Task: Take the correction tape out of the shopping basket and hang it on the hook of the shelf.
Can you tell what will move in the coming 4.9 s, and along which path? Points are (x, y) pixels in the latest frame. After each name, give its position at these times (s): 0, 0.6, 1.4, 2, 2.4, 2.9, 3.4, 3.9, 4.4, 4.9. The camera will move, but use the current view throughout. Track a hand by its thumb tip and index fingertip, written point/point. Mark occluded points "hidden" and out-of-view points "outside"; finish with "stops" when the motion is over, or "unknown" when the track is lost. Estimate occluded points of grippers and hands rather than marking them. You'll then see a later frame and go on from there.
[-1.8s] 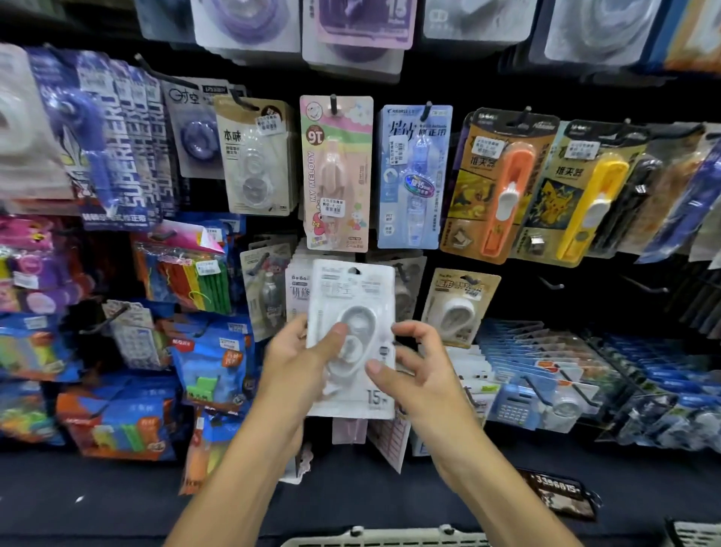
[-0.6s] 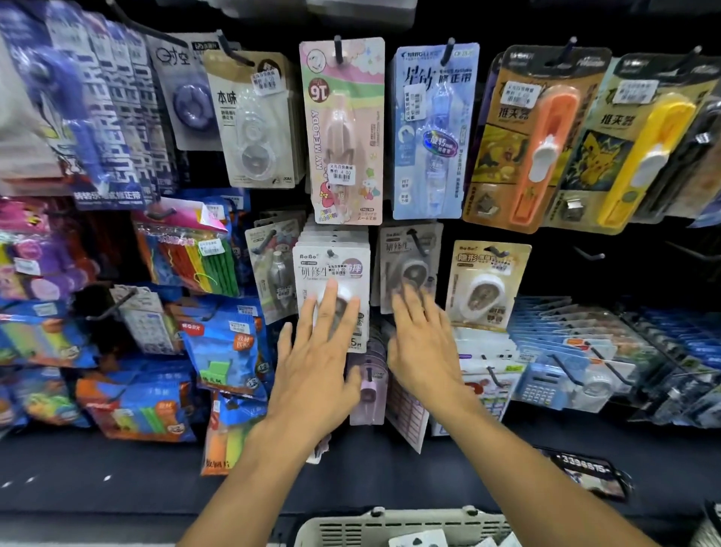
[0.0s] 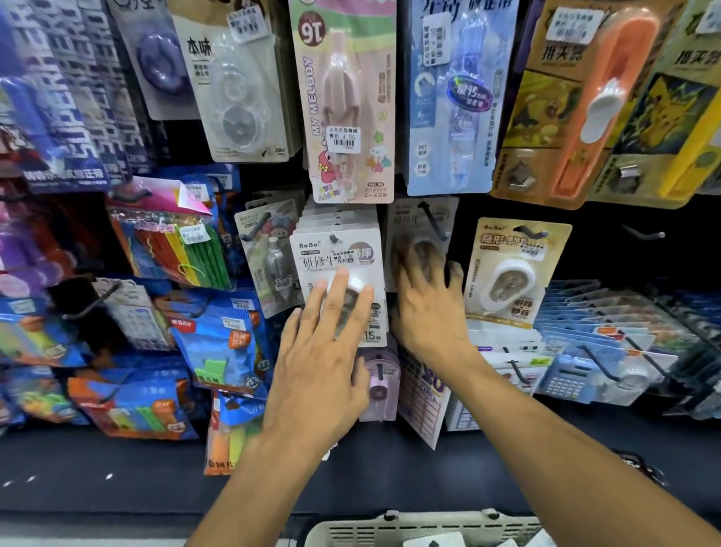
white correction tape pack: (419, 242) (435, 326) stops
left hand: (355, 360)/(364, 287) outside outside outside outside outside outside outside outside outside/(387, 545)
right hand: (402, 309)/(404, 259) outside outside outside outside outside outside outside outside outside

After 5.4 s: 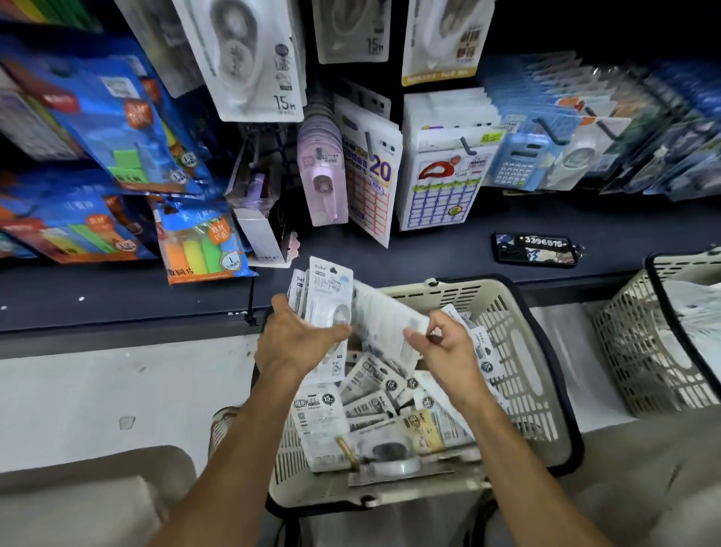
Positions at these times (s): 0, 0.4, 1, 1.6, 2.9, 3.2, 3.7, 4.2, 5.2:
stack of white correction tape packs: (323, 316) (330, 251) (308, 107) outside (188, 5) (237, 18) (182, 24) outside (205, 4)
white correction tape pack: (389, 325) (390, 261) (462, 108) outside outside outside hidden hidden hidden
left hand: (353, 318)/(300, 303) (360, 241)/(327, 229) (349, 89)/(268, 41) outside outside outside outside outside outside
right hand: (402, 328)/(423, 341) (395, 309)/(396, 305) (401, 119)/(495, 55) outside (383, 36)/(423, 31) (299, 53)/(298, 22) (405, 34)/(399, 29) (429, 9)/outside (429, 7)/outside

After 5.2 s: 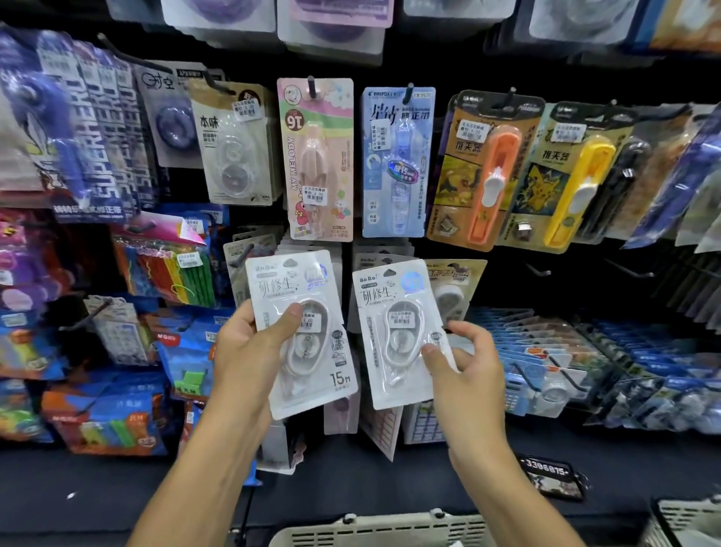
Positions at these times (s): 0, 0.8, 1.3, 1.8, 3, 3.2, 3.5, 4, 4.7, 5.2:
white correction tape pack: hidden (391, 322) (392, 327) (395, 329) (380, 351) stops
left hand: (300, 309)/(296, 296) (337, 337)/(320, 297) (323, 354)/(321, 296) (323, 355)/(319, 297) outside outside outside outside outside outside
right hand: (429, 341)/(441, 328) (395, 336)/(406, 309) (398, 339)/(407, 308) (403, 335)/(411, 305) outside outside outside outside outside outside

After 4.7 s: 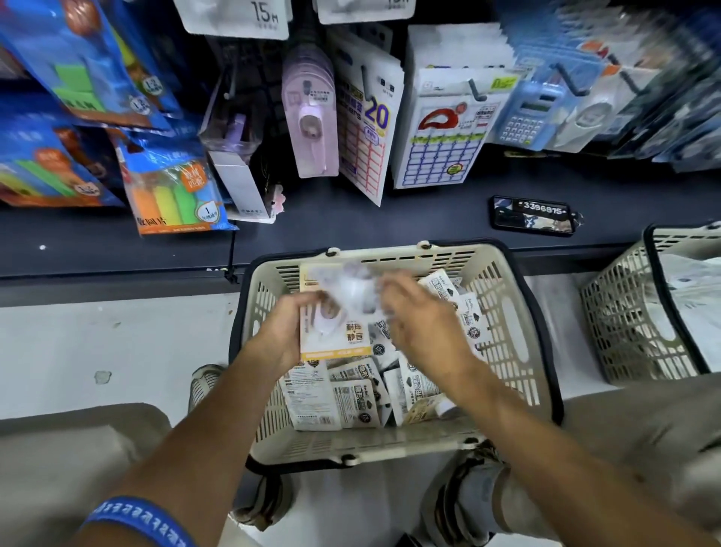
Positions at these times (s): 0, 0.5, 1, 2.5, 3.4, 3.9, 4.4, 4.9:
yellow correction tape pack: hidden hidden hidden hidden (542, 296) outside (709, 53) outside
yellow correction tape pack: hidden hidden hidden (346, 340) (390, 289) (390, 53) (466, 47) outside
white correction tape pack: (351, 291) (329, 331) hidden hidden hidden hidden hidden hidden
left hand: (323, 294)/(336, 300) (350, 322)/(325, 315) (369, 298)/(371, 311) (376, 335)/(339, 323) (444, 291)/(383, 240) (451, 6)/outside (544, 44)/(501, 18) outside
right hand: (395, 306)/(386, 301) (439, 399)/(432, 381) (372, 329)/(372, 335) (431, 370)/(432, 362) (520, 312)/(548, 213) (655, 81)/(668, 12) outside outside

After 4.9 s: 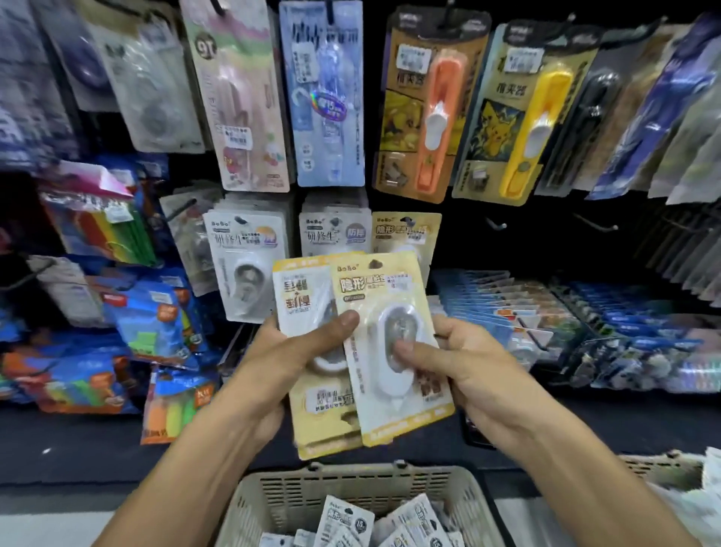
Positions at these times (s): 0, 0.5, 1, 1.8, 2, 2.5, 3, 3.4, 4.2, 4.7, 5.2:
yellow correction tape pack: (391, 344) (416, 280) (399, 234) (399, 234) (399, 234) (399, 234) (399, 234) hidden hidden hidden hidden
yellow correction tape pack: (313, 350) (300, 304) (323, 304) (348, 346) (368, 333) (330, 314) (321, 310) (319, 308) (345, 314) (426, 276) (401, 245)
yellow correction tape pack: hidden hidden hidden (432, 371) (419, 399) (412, 276) (424, 319) (428, 287) (402, 242) hidden hidden
white correction tape pack: hidden hidden hidden (310, 418) (327, 445) (351, 396) (339, 389) (338, 386) (338, 401) (318, 320) (335, 317)
left hand: (358, 336)/(343, 308) (309, 292)/(310, 271) (350, 294)/(337, 270) (380, 342)/(373, 315) (403, 369)/(405, 335) (344, 295)/(322, 268) (343, 292)/(310, 260) (330, 284)/(308, 259) (364, 306)/(351, 279) (327, 300)/(312, 265) (351, 295)/(328, 273)
right hand: (400, 337)/(390, 325) (428, 268)/(420, 279) (346, 329)/(355, 318) (442, 309)/(440, 309) (412, 300)/(429, 303) (423, 277)/(412, 270) (420, 293)/(417, 296) (441, 267)/(432, 272) (376, 321)/(391, 314) (457, 283)/(452, 293) (369, 324)/(385, 287)

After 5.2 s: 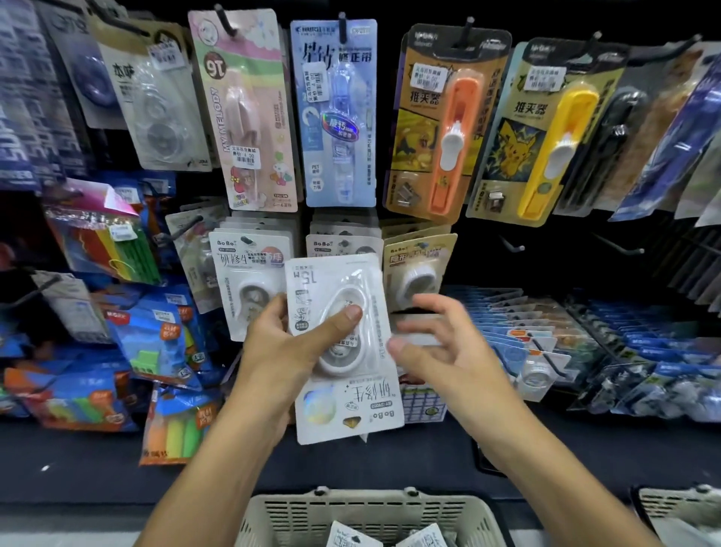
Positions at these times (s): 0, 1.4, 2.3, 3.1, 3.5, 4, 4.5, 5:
white correction tape pack: (344, 347) (350, 355) (338, 292) (345, 285) (345, 285) (345, 285) (345, 285) hidden
yellow correction tape pack: hidden (297, 307) (216, 314) (428, 308) (416, 280) (407, 266) hidden hidden
left hand: (362, 326)/(337, 298) (340, 332)/(332, 319) (216, 280)/(208, 263) (356, 333)/(347, 269) (351, 350)/(342, 279) (325, 520)/(330, 482) outside outside
right hand: (381, 357)/(397, 315) (367, 361)/(368, 325) (341, 329)/(352, 271) (454, 315)/(443, 320) (434, 312)/(430, 320) (408, 534)/(410, 520) outside outside

